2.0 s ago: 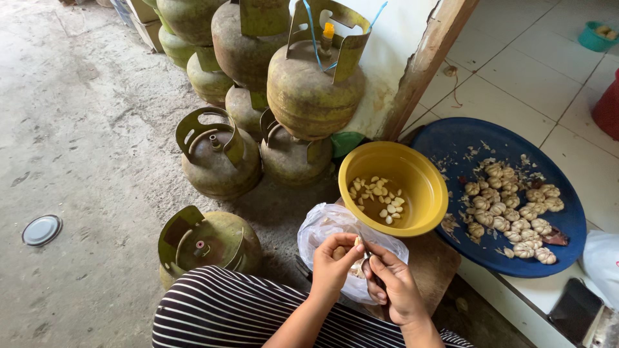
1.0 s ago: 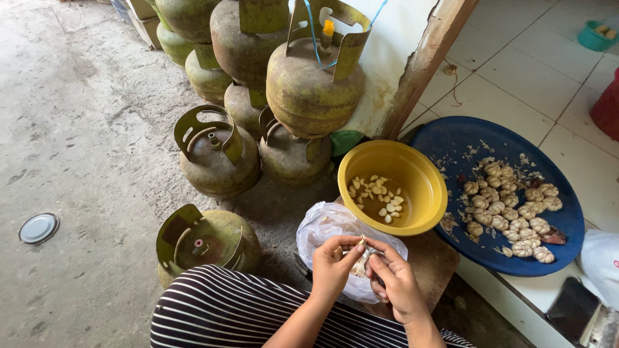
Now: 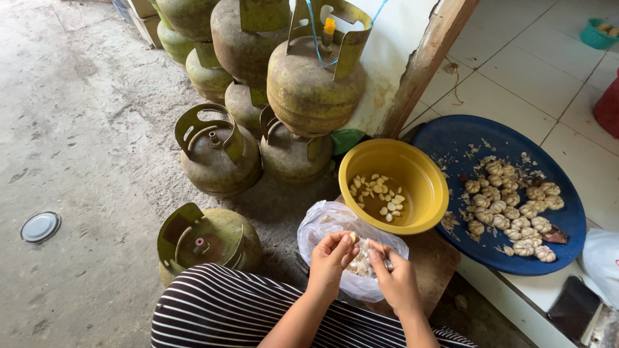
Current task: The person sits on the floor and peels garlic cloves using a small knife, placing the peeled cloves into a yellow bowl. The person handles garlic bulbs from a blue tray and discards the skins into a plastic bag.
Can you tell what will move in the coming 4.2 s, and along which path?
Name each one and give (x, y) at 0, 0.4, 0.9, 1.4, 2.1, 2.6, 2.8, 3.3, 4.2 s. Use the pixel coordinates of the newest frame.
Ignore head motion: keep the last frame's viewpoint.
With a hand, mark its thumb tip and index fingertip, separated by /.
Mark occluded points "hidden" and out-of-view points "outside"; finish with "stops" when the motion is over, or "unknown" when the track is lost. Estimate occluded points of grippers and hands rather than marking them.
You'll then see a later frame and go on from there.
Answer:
small knife: (385, 258) (382, 256) (362, 250) (363, 248) (384, 252) (400, 252) (411, 237) (360, 253) (386, 257)
garlic clove: (353, 237) (356, 238) (354, 239) (354, 239) (364, 244) (381, 245) hidden hidden hidden
garlic clove: hidden hidden hidden hidden hidden (341, 257) (343, 254) (352, 251) (364, 254)
left hand: (347, 237)/(351, 236) (351, 241)/(352, 235) (348, 239)/(352, 236) (351, 241)/(354, 239) (357, 245)/(358, 243) (341, 241)/(349, 236) (338, 239)/(349, 232) (342, 240)/(356, 234) (353, 247)/(361, 246)
right hand: (371, 251)/(367, 240) (365, 253)/(371, 240) (364, 256)/(364, 234) (366, 253)/(365, 233) (368, 253)/(370, 237) (378, 243)/(379, 240) (395, 237)/(417, 214) (351, 258)/(354, 247) (366, 252)/(361, 252)

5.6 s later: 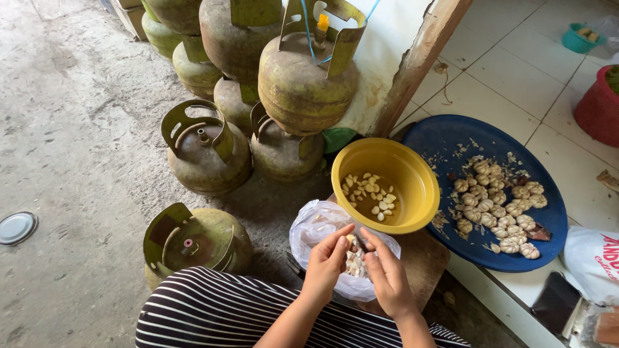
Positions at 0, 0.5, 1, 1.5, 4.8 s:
left hand: (345, 239)/(353, 228) (344, 240)/(347, 245) (348, 244)/(348, 245) (352, 243)/(357, 244) (348, 246)/(349, 240)
right hand: (368, 254)/(361, 231) (357, 258)/(355, 237) (359, 254)/(352, 248) (375, 255)/(364, 249) unknown

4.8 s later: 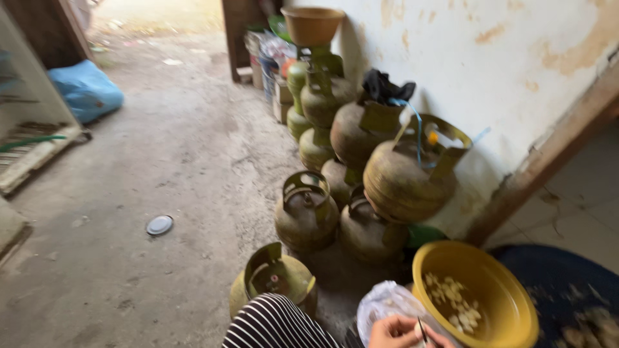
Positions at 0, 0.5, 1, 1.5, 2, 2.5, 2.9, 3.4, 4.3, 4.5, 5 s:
small knife: hidden outside (428, 338) (439, 343) (432, 336) (433, 341) (435, 343) outside outside outside (430, 335)

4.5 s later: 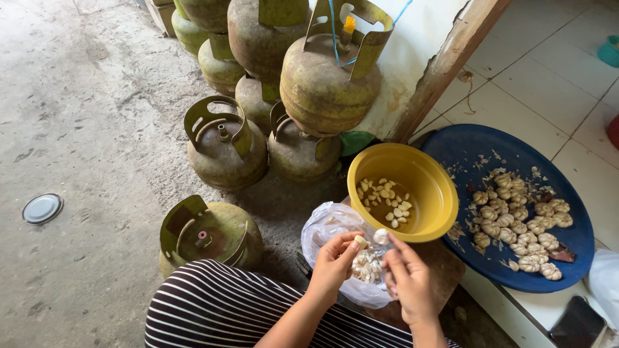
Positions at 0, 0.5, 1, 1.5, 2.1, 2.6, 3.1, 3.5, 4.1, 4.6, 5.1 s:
small knife: (391, 255) (366, 249) (381, 255) (367, 249) (392, 255) (390, 256) (413, 254) (397, 249) (370, 251) (366, 250) (374, 256)
garlic clove: (360, 241) (358, 245) (361, 245) (361, 246) (359, 243) (372, 253) hidden hidden hidden hidden hidden
garlic clove: hidden hidden hidden hidden hidden hidden (358, 258) (356, 242) (364, 244) (361, 244) (368, 248)
left hand: (357, 244)/(362, 237) (360, 245)/(362, 245) (357, 244)/(363, 241) (360, 247)/(362, 243) (353, 240)/(363, 240) (368, 251)/(370, 250) (358, 255)/(363, 231) (358, 244)/(364, 233) (360, 247)/(363, 241) (358, 246)/(352, 236) (363, 250)/(358, 239)
right hand: (392, 253)/(387, 236) (370, 261)/(364, 246) (381, 257)/(375, 241) (372, 259)/(365, 246) (380, 256)/(379, 249) (372, 257)/(372, 249) (401, 240)/(413, 219) (398, 248)/(388, 231) (374, 260)/(367, 242) (368, 261)/(364, 244) (378, 260)/(370, 246)

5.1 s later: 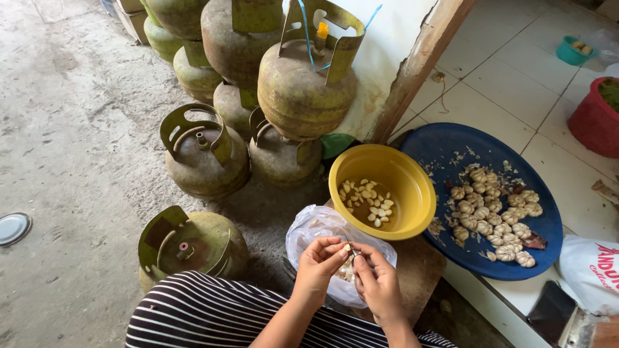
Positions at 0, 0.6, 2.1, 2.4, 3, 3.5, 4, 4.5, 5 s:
small knife: (353, 256) (355, 261) (354, 255) (351, 257) (350, 254) (356, 259) (368, 256) (368, 255) hidden
right hand: (357, 260)/(349, 246) (363, 262)/(350, 254) (358, 261)/(350, 241) (355, 263)/(347, 243) (355, 261)/(347, 246) (362, 259)/(350, 247) (373, 255)/(360, 242) (349, 258)/(351, 248) (376, 220)/(377, 217)

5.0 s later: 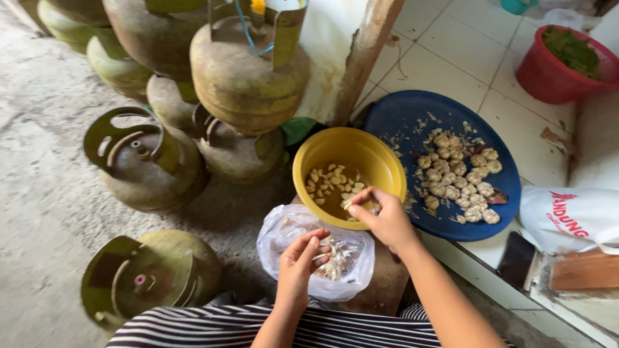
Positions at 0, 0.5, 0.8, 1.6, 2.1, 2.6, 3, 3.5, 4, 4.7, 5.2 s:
small knife: hidden hidden hidden hidden hidden (348, 246) (339, 249) (343, 250) (335, 247) (353, 244) (351, 251)
garlic bulb: (437, 189) (409, 175) (398, 170) (387, 163) (325, 254) (318, 248) (317, 252) (317, 250) (311, 251) (307, 248) (324, 242)
left hand: (315, 240)/(324, 232) (272, 272)/(282, 258) (262, 287)/(270, 268) (275, 277)/(281, 264) (304, 247)/(317, 237) (305, 237)/(322, 237) (304, 234)/(319, 249) (304, 232)/(320, 244) (307, 232)/(312, 249) (306, 232)/(311, 239) (328, 240)/(332, 228)
right hand: (351, 210)/(352, 206) (381, 164)/(384, 164) (394, 175)/(401, 166) (379, 176)/(391, 151) (331, 269)/(322, 235) (321, 262)/(326, 250) (315, 264)/(320, 259) (317, 258)/(321, 253) (317, 254)/(317, 253) (337, 239)/(327, 239) (335, 243)/(331, 233)

